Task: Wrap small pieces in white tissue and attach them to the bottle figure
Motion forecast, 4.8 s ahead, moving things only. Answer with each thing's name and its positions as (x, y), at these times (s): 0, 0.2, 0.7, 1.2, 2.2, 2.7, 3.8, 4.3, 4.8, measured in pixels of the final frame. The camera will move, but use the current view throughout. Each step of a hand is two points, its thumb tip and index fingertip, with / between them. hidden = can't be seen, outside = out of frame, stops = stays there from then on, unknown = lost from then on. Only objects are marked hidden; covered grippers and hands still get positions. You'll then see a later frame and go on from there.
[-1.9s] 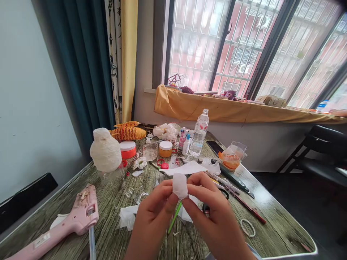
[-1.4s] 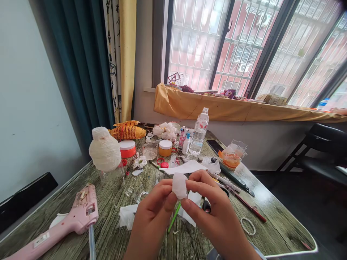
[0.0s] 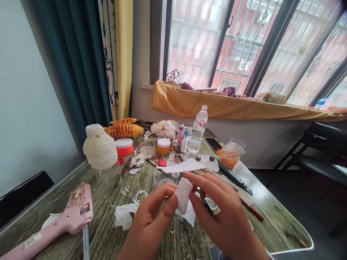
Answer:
small piece wrapped in white tissue: (183, 194) (184, 194) (177, 190) (176, 188) (179, 188) (182, 191) (182, 189) (198, 208) (196, 206)
left hand: (180, 192)/(189, 198) (181, 194)/(189, 200) (173, 196)/(174, 206) (174, 196)/(172, 202) (170, 203)/(177, 207) (172, 204)/(175, 208) (172, 202)/(182, 203) (184, 222)/(191, 224) (182, 216)/(191, 218)
right hand: (194, 190)/(182, 177) (195, 187)/(184, 174) (182, 202)/(179, 205) (181, 197)/(180, 207) (179, 209)/(176, 201) (176, 209)/(176, 215) (177, 206)/(183, 207) (186, 204)/(190, 200) (187, 204)/(186, 198)

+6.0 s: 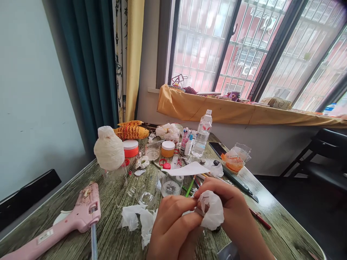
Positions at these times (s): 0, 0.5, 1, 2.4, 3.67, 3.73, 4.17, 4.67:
small piece wrapped in white tissue: (210, 209) (208, 209) (204, 202) (204, 206) (196, 205) (195, 205) (196, 200) (206, 235)
left hand: (202, 225)/(202, 226) (199, 220)/(201, 225) (192, 213)/(196, 217) (194, 217)/(201, 210) (193, 235)/(192, 198) (193, 234)/(193, 195) (195, 233)/(195, 191) outside/(201, 214)
right hand: (194, 204)/(197, 204) (193, 210)/(196, 200) (190, 203)/(194, 196) (209, 197)/(197, 190) (203, 200)/(202, 210) (201, 201)/(201, 213) (201, 196)/(200, 208) (212, 228)/(199, 228)

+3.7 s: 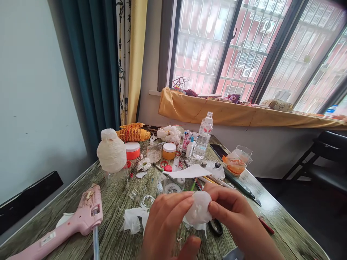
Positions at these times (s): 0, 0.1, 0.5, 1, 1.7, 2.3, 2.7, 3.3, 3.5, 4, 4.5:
small piece wrapped in white tissue: (199, 208) (198, 209) (199, 203) (209, 238) (141, 180) (148, 177) (148, 177) (151, 177) stops
green paintbrush: (194, 186) (194, 186) (194, 186) (194, 186) (188, 201) (236, 202) (207, 184) (194, 185) (195, 184) (203, 184) (204, 179)
left hand: (196, 239)/(195, 201) (196, 237)/(196, 198) (198, 237)/(198, 193) outside/(204, 217) (135, 182)/(145, 176) (151, 180)/(152, 175) (141, 175)/(150, 174) (144, 178)/(155, 176) (149, 178)/(157, 177) (146, 177)/(155, 178) (152, 177)/(157, 178)
right hand: (205, 203)/(204, 213) (204, 204)/(204, 216) (204, 199)/(203, 211) (215, 231)/(202, 231) (189, 218)/(181, 222) (239, 203)/(237, 206) (216, 186)/(212, 185) (207, 181)/(201, 184) (207, 181)/(201, 184) (216, 176)/(208, 181) (221, 174)/(214, 176)

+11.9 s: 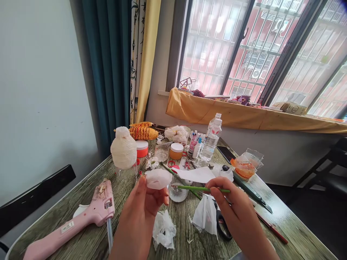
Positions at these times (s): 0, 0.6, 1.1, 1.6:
small piece wrapped in white tissue: (158, 178) (163, 176) (169, 179) (168, 179)
green paintbrush: (201, 188) (199, 181) (195, 173) (201, 178)
left hand: (149, 175)/(161, 185) (156, 173)/(166, 178) (164, 176)/(170, 182) (163, 177)/(167, 179)
right hand: (213, 187)/(208, 193) (205, 171)/(203, 183) (202, 149)/(204, 162) (208, 154)/(209, 167)

